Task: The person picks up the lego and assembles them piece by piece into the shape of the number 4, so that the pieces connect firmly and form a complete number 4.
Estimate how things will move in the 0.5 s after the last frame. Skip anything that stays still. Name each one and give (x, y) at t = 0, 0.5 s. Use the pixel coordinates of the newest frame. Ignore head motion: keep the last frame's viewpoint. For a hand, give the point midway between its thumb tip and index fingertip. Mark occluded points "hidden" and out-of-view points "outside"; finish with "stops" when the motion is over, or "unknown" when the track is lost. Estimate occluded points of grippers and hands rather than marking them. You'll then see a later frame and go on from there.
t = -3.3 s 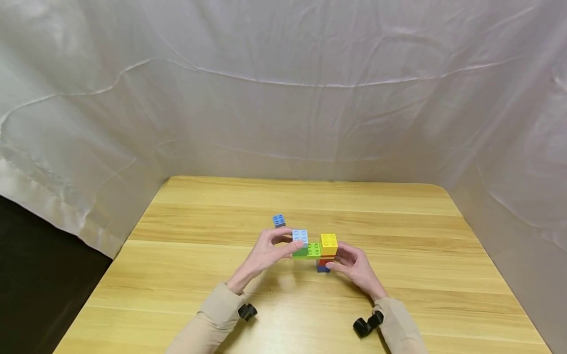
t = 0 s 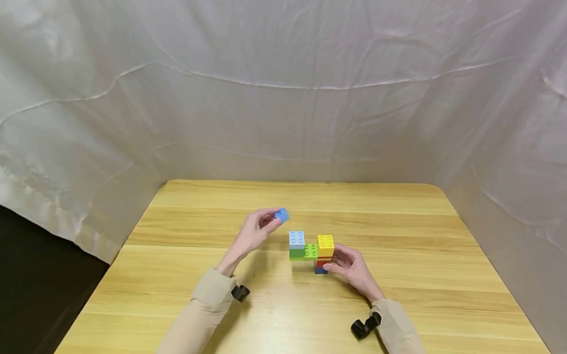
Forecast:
medium blue lego brick: (282, 215) (313, 226)
left hand: (283, 216) (312, 228)

